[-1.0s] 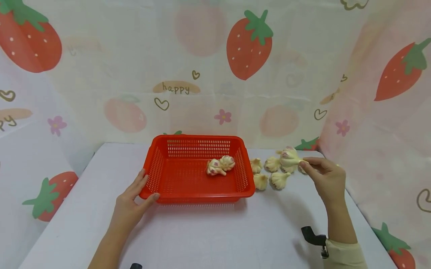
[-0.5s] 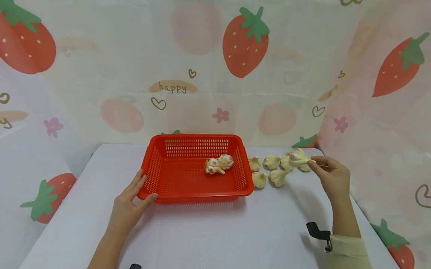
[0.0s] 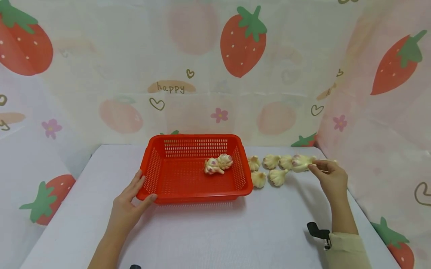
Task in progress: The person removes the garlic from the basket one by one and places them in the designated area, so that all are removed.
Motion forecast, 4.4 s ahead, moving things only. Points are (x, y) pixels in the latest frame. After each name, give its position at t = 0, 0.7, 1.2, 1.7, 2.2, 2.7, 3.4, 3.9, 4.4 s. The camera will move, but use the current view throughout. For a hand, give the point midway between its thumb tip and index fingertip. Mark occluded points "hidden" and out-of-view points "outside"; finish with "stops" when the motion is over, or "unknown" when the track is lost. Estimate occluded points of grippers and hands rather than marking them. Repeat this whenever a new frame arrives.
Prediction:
white garlic bulb: (300, 163) (296, 176) stops
right hand: (301, 162) (297, 170) (296, 169) (294, 169) (300, 166) (307, 159) (275, 154) (238, 144) (216, 139)

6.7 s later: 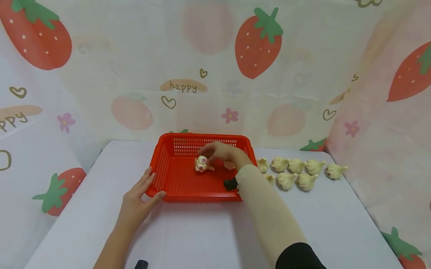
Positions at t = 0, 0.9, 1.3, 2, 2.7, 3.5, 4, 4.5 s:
purple-streaked garlic bulb: (202, 164) (198, 165) (194, 164) (199, 154) (216, 152) (253, 160) (273, 168) (295, 163)
right hand: (200, 157) (201, 162) (200, 158) (202, 146) (220, 145) (258, 154) (278, 162) (299, 159)

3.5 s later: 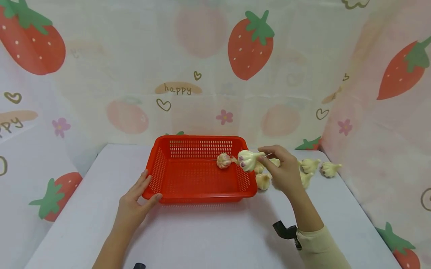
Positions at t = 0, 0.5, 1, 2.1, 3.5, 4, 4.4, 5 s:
purple-streaked garlic bulb: (248, 160) (267, 167) (289, 162) (325, 162) (321, 180) stops
right hand: (252, 154) (272, 161) (293, 158) (327, 158) (321, 174) (320, 175) (320, 174) (327, 166)

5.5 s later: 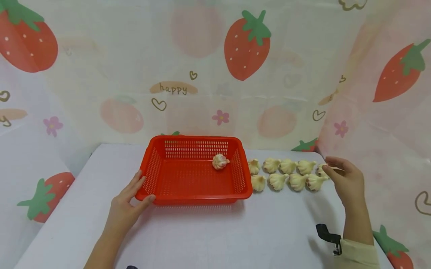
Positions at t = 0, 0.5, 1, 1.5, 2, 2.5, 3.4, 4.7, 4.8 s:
white garlic bulb: (220, 161) (220, 161) (220, 161) (220, 161) (220, 161) (220, 161) (209, 165) (201, 166) (201, 165)
right hand: (315, 160) (296, 158) (268, 146) (242, 138) (225, 141) (218, 151) (207, 157) (202, 159) (202, 160)

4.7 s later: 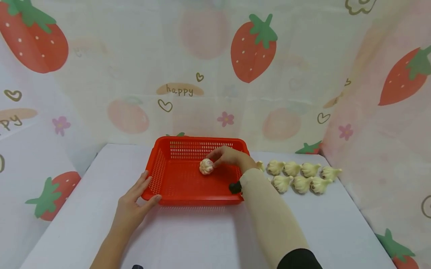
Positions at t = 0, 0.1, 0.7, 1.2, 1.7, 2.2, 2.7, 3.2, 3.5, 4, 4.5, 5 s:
white garlic bulb: (206, 167) (206, 166) (206, 167) (206, 168) (204, 165) (197, 158) (204, 148) (218, 147) (226, 155) (247, 169) (275, 179) (296, 170)
right hand: (207, 160) (207, 161) (209, 163) (210, 165) (210, 165) (205, 155) (212, 143) (225, 143) (235, 152) (255, 166) (281, 176) (302, 169)

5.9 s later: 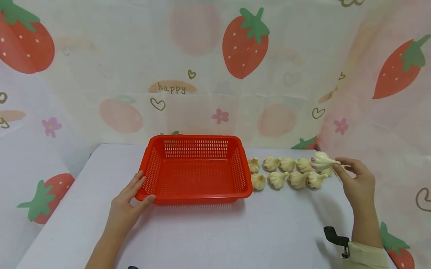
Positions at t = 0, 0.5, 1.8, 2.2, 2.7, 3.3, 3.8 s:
white garlic bulb: (321, 161) (338, 166) (336, 186) stops
right hand: (324, 160) (340, 163) (335, 177) (332, 176) (332, 176) (335, 168) (328, 161)

